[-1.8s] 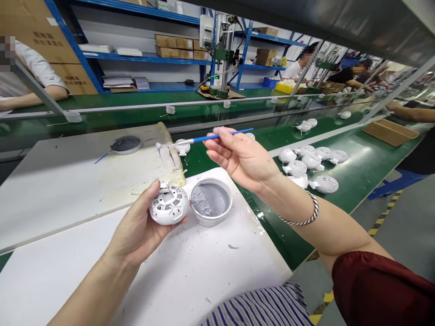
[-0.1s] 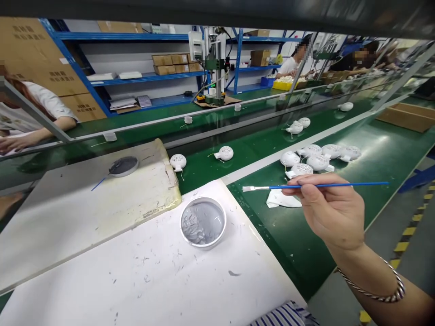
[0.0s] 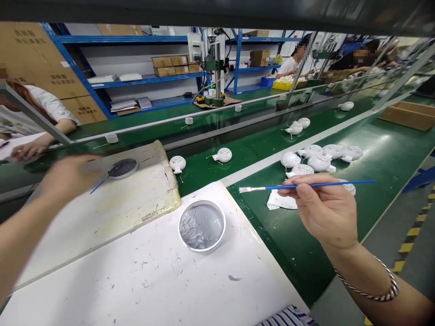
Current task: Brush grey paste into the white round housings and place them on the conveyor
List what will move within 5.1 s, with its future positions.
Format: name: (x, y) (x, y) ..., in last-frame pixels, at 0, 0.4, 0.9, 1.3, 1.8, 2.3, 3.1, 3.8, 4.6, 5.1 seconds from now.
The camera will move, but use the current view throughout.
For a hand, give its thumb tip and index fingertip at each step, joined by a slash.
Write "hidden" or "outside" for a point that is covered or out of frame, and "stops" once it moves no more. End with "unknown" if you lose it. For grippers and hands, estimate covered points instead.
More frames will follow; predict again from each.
blue paintbrush: (308, 186) (266, 195) (232, 211) (225, 205) (226, 188) (188, 166) (202, 210) (290, 200) (328, 187) (262, 209)
white round housing: (177, 164) (185, 162) (125, 191) (127, 207) (132, 224) (148, 231) (146, 241) (127, 234) hidden hidden
white round housing: (224, 155) (224, 155) (224, 155) (224, 155) (224, 155) (224, 155) (224, 155) (224, 155) (224, 155) (196, 167)
left hand: (134, 161)/(135, 155) (189, 159)/(189, 155) (120, 189)/(125, 177) (126, 212)/(129, 192) (116, 200)/(134, 195) (136, 206)/(155, 199) (148, 236)/(156, 213) (137, 230)/(140, 205) unknown
right hand: (297, 187)/(297, 183) (255, 199)/(252, 196) (221, 216)/(216, 215) (221, 205)/(220, 205) (230, 182)/(231, 184) (188, 159)/(195, 160) (184, 219)/(182, 222) (270, 198)/(268, 198) (310, 186)/(314, 183) (249, 214)/(246, 215)

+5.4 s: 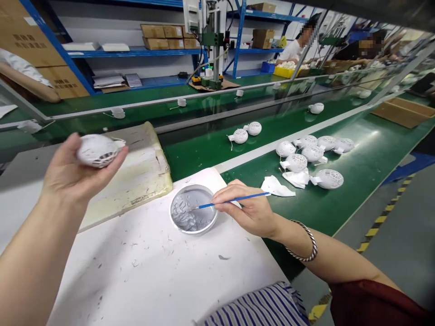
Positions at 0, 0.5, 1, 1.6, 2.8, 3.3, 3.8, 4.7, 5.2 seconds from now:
blue paintbrush: (230, 201) (227, 186) (228, 185) (218, 158) (204, 193) (321, 174) (305, 170) (226, 199) (228, 174)
white round housing: (98, 150) (89, 186) (118, 205) (132, 220) (138, 227) hidden hidden hidden hidden
white round housing: (240, 136) (240, 136) (240, 136) (240, 136) (240, 136) (240, 136) (240, 136) (47, 193) (73, 215)
left hand: (89, 134)/(103, 140) (82, 183)/(81, 169) (133, 212)/(122, 177) (123, 190)/(140, 193) (140, 213)/(143, 199) unknown
right hand: (216, 207)/(213, 206) (220, 186)/(219, 186) (222, 185)/(221, 184) (225, 149)/(227, 152) (189, 200)/(184, 206) (296, 172)/(296, 168) (291, 171)/(295, 167) (212, 204)/(210, 212) (231, 168)/(232, 171)

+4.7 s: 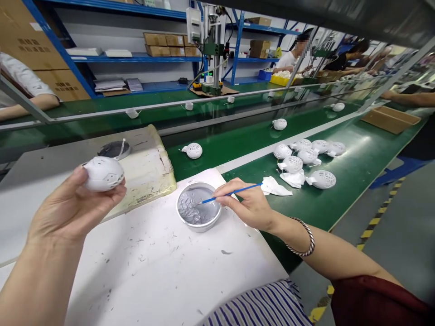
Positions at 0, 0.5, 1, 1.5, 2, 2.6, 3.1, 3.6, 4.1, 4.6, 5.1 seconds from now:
blue paintbrush: (230, 194) (231, 172) (220, 157) (181, 158) (193, 177) (298, 153) (294, 163) (241, 193) (232, 182) (232, 165) (228, 144)
white round housing: (103, 174) (119, 194) (134, 213) (126, 217) (127, 218) (63, 199) hidden hidden hidden hidden hidden
white round housing: (194, 150) (194, 150) (194, 150) (194, 150) (194, 150) (194, 150) (194, 150) (176, 140) (100, 170) (130, 193) (142, 215)
left hand: (97, 168)/(94, 162) (130, 187)/(127, 169) (132, 188)/(152, 185) (132, 190)/(152, 185) (138, 199)/(151, 183) (106, 195)/(102, 175) unknown
right hand: (217, 199)/(215, 206) (235, 166)/(234, 169) (227, 149)/(227, 152) (179, 149)/(183, 152) (184, 179)/(185, 179) (280, 154)/(280, 151) (280, 165)/(281, 161) (227, 198)/(227, 198) (226, 184)/(225, 186) (238, 159)/(238, 160) (237, 137)/(237, 139)

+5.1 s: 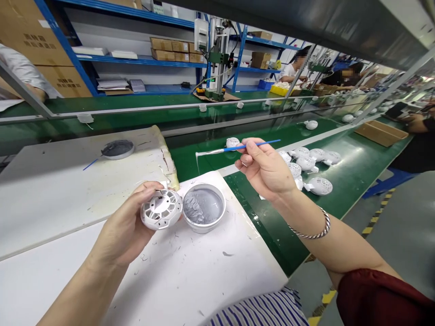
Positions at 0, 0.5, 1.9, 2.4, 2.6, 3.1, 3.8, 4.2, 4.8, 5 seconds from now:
blue paintbrush: (238, 148) (201, 152) (237, 190) (317, 167) (323, 171) (273, 185) (232, 193) (241, 175) (230, 143) (223, 133)
white round housing: (233, 143) (233, 143) (233, 143) (233, 143) (233, 143) (200, 151) (139, 155) (155, 185) (158, 205) (157, 211)
left hand: (156, 187)/(162, 190) (150, 190)/(159, 188) (160, 209)/(157, 194) unknown
right hand: (247, 141)/(246, 143) (206, 141)/(207, 145) (213, 199)/(208, 204) (289, 167)/(293, 166) (300, 172)/(304, 170) (256, 188)/(256, 186) (227, 195)/(227, 203) (242, 171)/(240, 173) (242, 135)/(241, 136) (234, 125)/(233, 127)

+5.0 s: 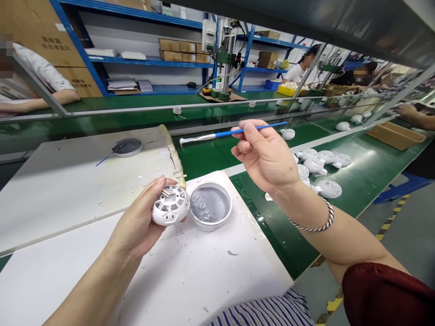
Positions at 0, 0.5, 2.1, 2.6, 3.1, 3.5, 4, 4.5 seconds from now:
blue paintbrush: (233, 132) (225, 143) (245, 179) outside outside outside (290, 183) (236, 191)
white round housing: (171, 206) (168, 219) (179, 213) hidden hidden hidden hidden hidden
white round housing: (302, 171) (302, 171) (302, 171) (302, 171) (302, 171) (298, 160) (229, 165) (106, 173)
left hand: (166, 178)/(173, 184) (166, 182)/(173, 198) (183, 207)/(178, 194) unknown
right hand: (245, 124)/(244, 126) (232, 134)/(232, 138) (232, 183)/(230, 190) outside outside outside (279, 186)/(278, 187) (226, 194)/(224, 194)

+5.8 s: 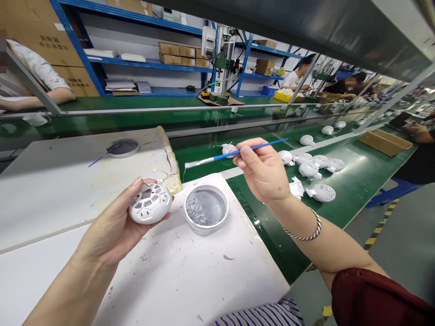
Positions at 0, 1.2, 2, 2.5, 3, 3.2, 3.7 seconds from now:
blue paintbrush: (236, 152) (224, 154) (223, 181) (308, 169) (276, 182) (249, 193) (240, 187)
white round housing: (150, 204) (159, 205) (168, 212) (99, 184) hidden hidden hidden
white round housing: (229, 149) (229, 149) (229, 149) (229, 149) (229, 149) (200, 157) (223, 138)
left hand: (145, 180)/(153, 183) (151, 182)/(164, 187) (170, 198)/(172, 190) (117, 180)/(104, 167) (165, 151)/(148, 146) (201, 161)/(190, 156) (159, 134)/(156, 133)
right hand: (241, 151)/(239, 152) (232, 150)/(231, 151) (210, 186)/(210, 189) (289, 171)/(291, 169) (263, 184)/(262, 185) (236, 195)/(236, 194) (231, 189)/(230, 195)

